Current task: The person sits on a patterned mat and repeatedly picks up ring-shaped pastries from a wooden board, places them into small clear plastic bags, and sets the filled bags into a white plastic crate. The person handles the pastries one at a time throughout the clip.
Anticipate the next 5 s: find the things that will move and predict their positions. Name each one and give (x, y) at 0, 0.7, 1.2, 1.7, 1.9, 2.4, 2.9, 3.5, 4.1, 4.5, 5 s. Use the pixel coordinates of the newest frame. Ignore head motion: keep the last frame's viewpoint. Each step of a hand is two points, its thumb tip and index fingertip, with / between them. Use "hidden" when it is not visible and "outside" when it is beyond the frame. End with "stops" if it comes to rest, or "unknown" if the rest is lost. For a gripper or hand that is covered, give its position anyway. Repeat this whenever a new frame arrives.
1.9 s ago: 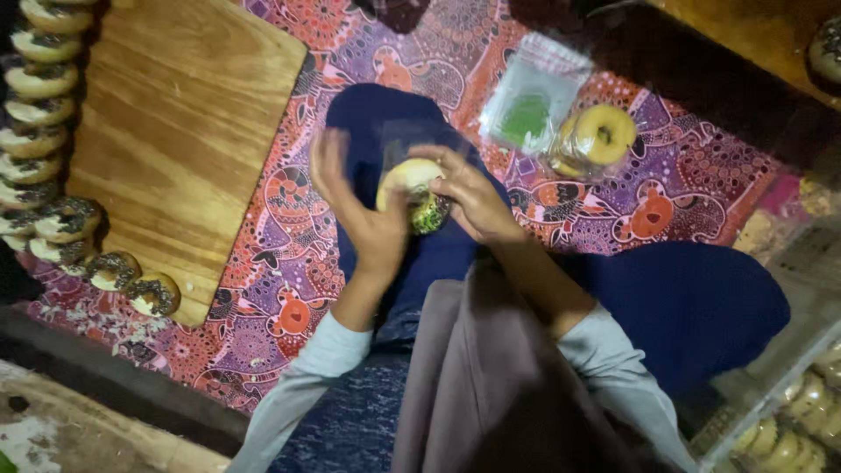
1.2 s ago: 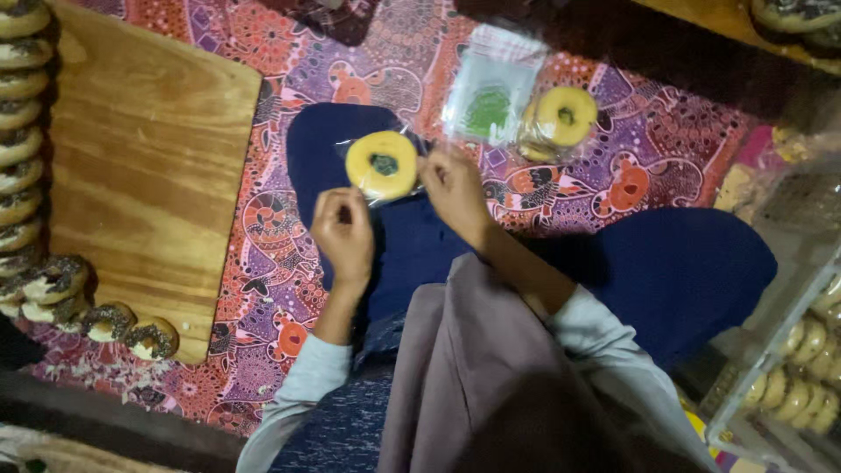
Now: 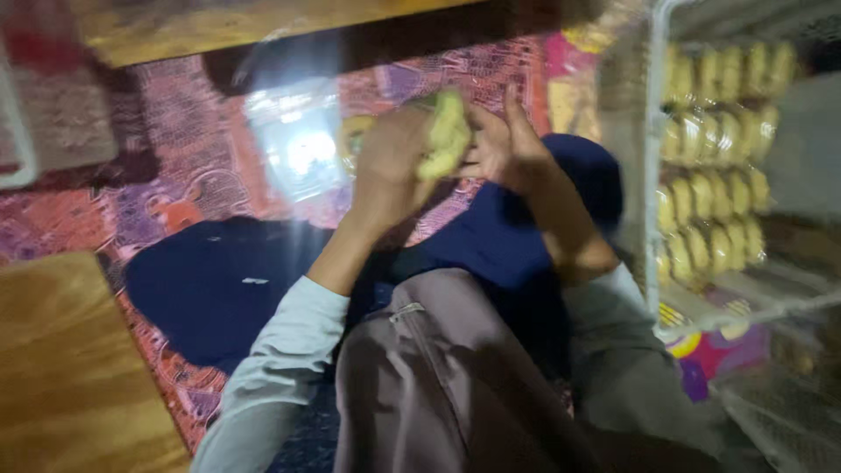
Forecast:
bagged ring pastry: (444, 131) (682, 74) stops
pair of bagged ring pastries: (355, 139) (355, 139) (349, 150) (374, 159) (380, 180) (387, 191) (373, 182) (376, 177) (370, 171) (396, 178) (663, 150)
left hand: (435, 160)/(434, 111) (335, 156)/(335, 174) (335, 149)/(343, 139) (360, 169)/(350, 133) (297, 159)/(360, 152) (372, 186)/(364, 145) (357, 178)/(340, 141) (356, 173)/(337, 140) (349, 165)/(333, 142) (334, 166)/(355, 155) (294, 112)/(278, 101)
right hand: (482, 120)/(486, 102) (562, 83)/(572, 58) (369, 146)/(361, 111) (398, 173)/(396, 117) (407, 199)/(383, 160) (437, 173)/(430, 143) (438, 154)/(439, 112) (434, 157)/(440, 98) (427, 152)/(436, 116) (405, 161)/(402, 133) (682, 148)/(659, 133)

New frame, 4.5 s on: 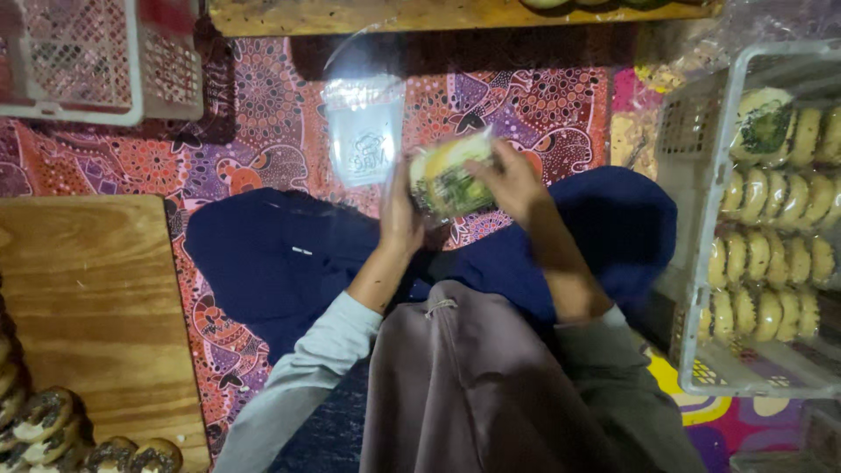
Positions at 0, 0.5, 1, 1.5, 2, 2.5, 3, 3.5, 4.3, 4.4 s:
pair of bagged ring pastries: (455, 177) (738, 183) (759, 182) stops
clear plastic bag with green logo: hidden hidden (379, 113) (387, 106) (461, 34) outside (410, 7) (376, 71) (187, 319) (199, 326)
ring pastry with sprinkles: hidden hidden outside outside outside outside (424, 28) (382, 57) (224, 319) (228, 315)
left hand: (399, 159)/(419, 151) (367, 106)/(353, 95) (370, 127)/(376, 114) (383, 96)/(366, 48) (442, 67)/(433, 37) outside (347, 12)/outside (439, 147)/(430, 127) (249, 272)/(252, 261) (249, 275)/(252, 263)
right hand: (469, 161)/(469, 135) (759, 182)/(736, 166) (654, 124)/(710, 83) (423, 109)/(422, 96) (458, 109)/(449, 54) outside (423, 87)/outside (411, 107)/(428, 35) (245, 282)/(220, 272) (258, 256)/(241, 245)

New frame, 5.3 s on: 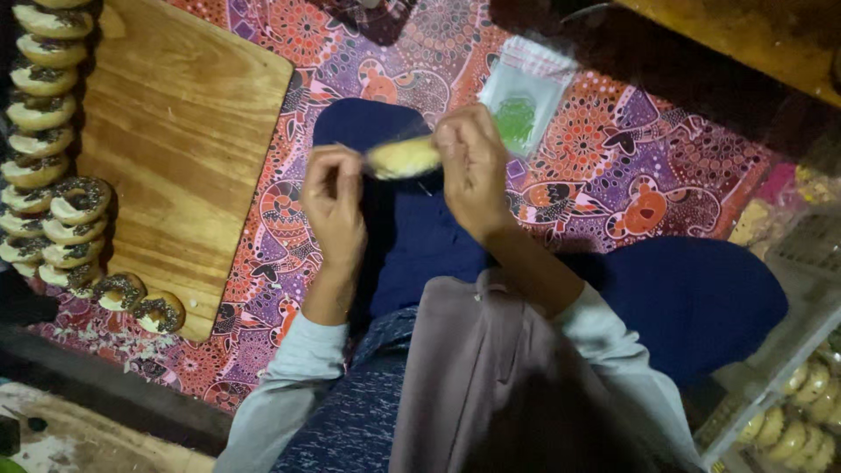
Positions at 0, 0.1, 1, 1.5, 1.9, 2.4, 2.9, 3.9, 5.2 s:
clear plastic bag with green logo: (402, 158) (392, 145) (575, 153) stops
ring pastry with sprinkles: (402, 158) (392, 141) (575, 153) stops
clear plastic bag with green logo: hidden hidden (587, 47) (699, 3) outside outside outside (343, 179) (395, 177)
ring pastry with sprinkles: outside outside outside outside outside outside outside (372, 187) (390, 181)
left hand: (359, 167)/(363, 176) (351, 169)/(354, 184) (538, 95)/(544, 82) (578, 66)/(590, 37) outside outside (623, 28)/outside (350, 157)/(356, 147) (359, 183)/(357, 199)
right hand: (440, 141)/(434, 149) (442, 144)/(446, 152) (572, 78)/(586, 62) (595, 68)/(613, 23) outside (703, 16)/outside (586, 10)/outside (368, 169)/(359, 150) (419, 163)/(432, 180)

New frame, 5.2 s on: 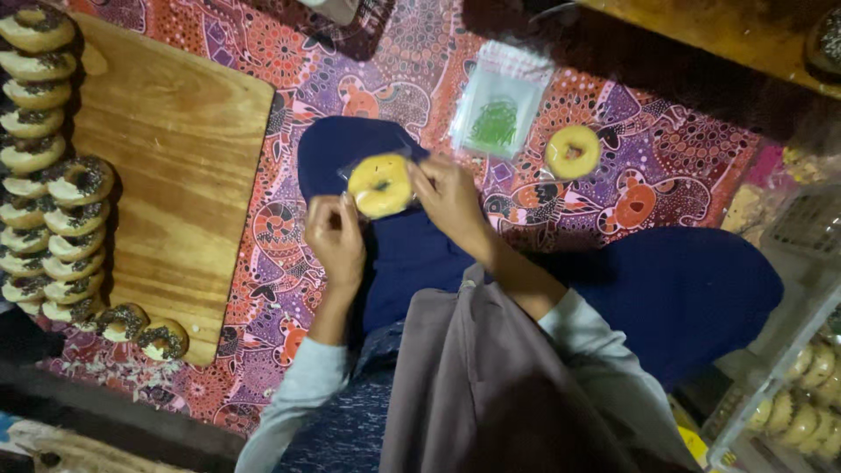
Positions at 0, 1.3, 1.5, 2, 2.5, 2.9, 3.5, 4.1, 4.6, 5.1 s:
clear plastic bag with green logo: (573, 152) (667, 176) outside hidden hidden hidden hidden hidden hidden hidden
ring pastry with sprinkles: (573, 152) (667, 176) outside hidden hidden hidden hidden hidden hidden hidden
clear plastic bag with green logo: (381, 184) (727, 144) outside outside outside stops
ring pastry with sprinkles: (381, 185) (726, 144) outside outside outside stops
clear plastic bag with green logo: hidden hidden (542, 84) (511, 75) (679, 69) (772, 72) (716, 14) (744, 44) (630, 58) (395, 210)
ring pastry with sprinkles: outside outside outside outside outside outside outside (728, 36) (621, 50) (389, 223)
left hand: (351, 189)/(351, 204) (651, 193)/(689, 137) (565, 83)/(568, 50) (505, 80)/(508, 69) (674, 59)/outside (760, 114)/(797, 47) outside (730, 19)/(754, 5) (635, 174)/(651, 134) (360, 194)/(366, 187)
right hand: (411, 163)/(426, 179) (701, 159)/(719, 134) outside outside (720, 83)/(743, 55) (751, 112)/(829, 38) outside (728, 87)/(838, 28) (635, 115)/(673, 54) (396, 214)/(392, 202)

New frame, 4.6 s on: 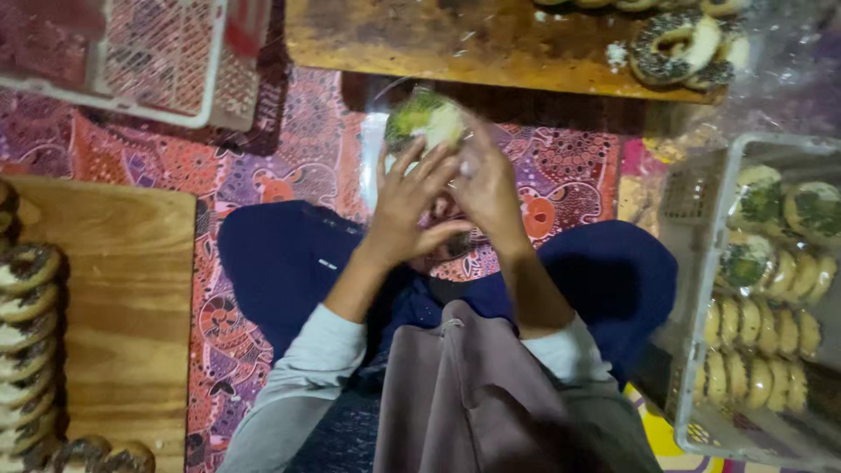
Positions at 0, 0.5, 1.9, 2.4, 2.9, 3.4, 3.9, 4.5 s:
clear plastic bag with green logo: (424, 127) (277, 289) (296, 253) (464, 195) stops
ring pastry with sprinkles: (424, 122) (262, 306) (291, 250) (463, 194) stops
clear plastic bag with green logo: hidden hidden hidden (399, 169) (393, 155) (443, 92) (409, 41) (419, 65)
ring pastry with sprinkles: hidden hidden hidden hidden hidden hidden outside (422, 61)
left hand: (456, 209)/(448, 178) (253, 280)/(259, 273) (273, 267)/(273, 284) (390, 170)/(392, 156) (379, 135)/(361, 105) (422, 78)/(421, 55) (367, 35)/(384, 28) (425, 86)/(406, 64)
right hand: (444, 166)/(452, 118) (275, 290)/(270, 280) (341, 243)/(347, 243) (477, 174)/(484, 165) (417, 153)/(420, 139) (439, 132)/(434, 96) (537, 36)/outside (418, 104)/(455, 32)

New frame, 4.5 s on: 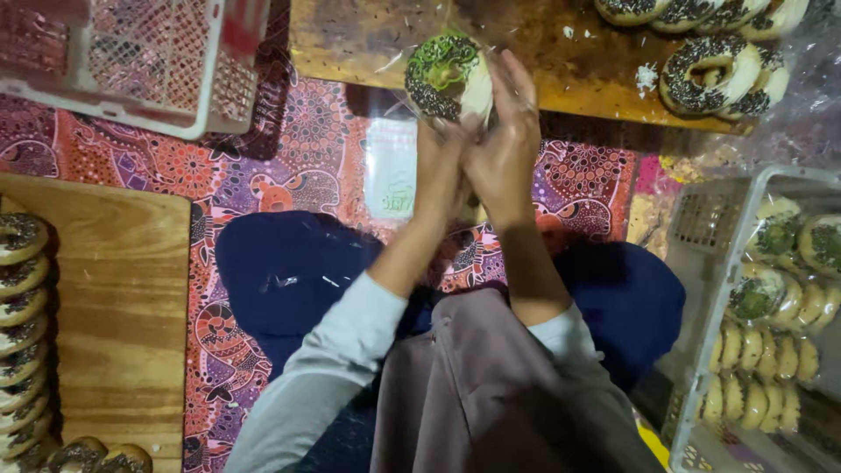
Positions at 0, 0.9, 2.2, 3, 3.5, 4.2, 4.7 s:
clear plastic bag with green logo: (473, 209) (473, 209) (473, 209) (475, 218) (492, 202) outside hidden
ring pastry with sprinkles: (473, 209) (473, 209) (473, 209) (475, 218) (492, 202) outside hidden
clear plastic bag with green logo: (444, 84) (225, 330) (219, 313) (472, 202) (489, 188) outside outside
ring pastry with sprinkles: (448, 80) (225, 346) (219, 313) (472, 202) (489, 188) outside outside
clear plastic bag with green logo: hidden hidden hidden hidden hidden (411, 154) (536, 207)
left hand: (450, 107)/(428, 78) (241, 296)/(250, 286) (233, 310)/(246, 314) (466, 204)/(443, 198) (493, 215)/(483, 178) (401, 157)/(401, 154) (547, 185)/(565, 171)
right hand: (441, 125)/(487, 54) (264, 306)/(269, 293) (296, 265)/(304, 272) (485, 188)/(496, 181) (541, 181)/(519, 192) outside (628, 189)/(665, 148)

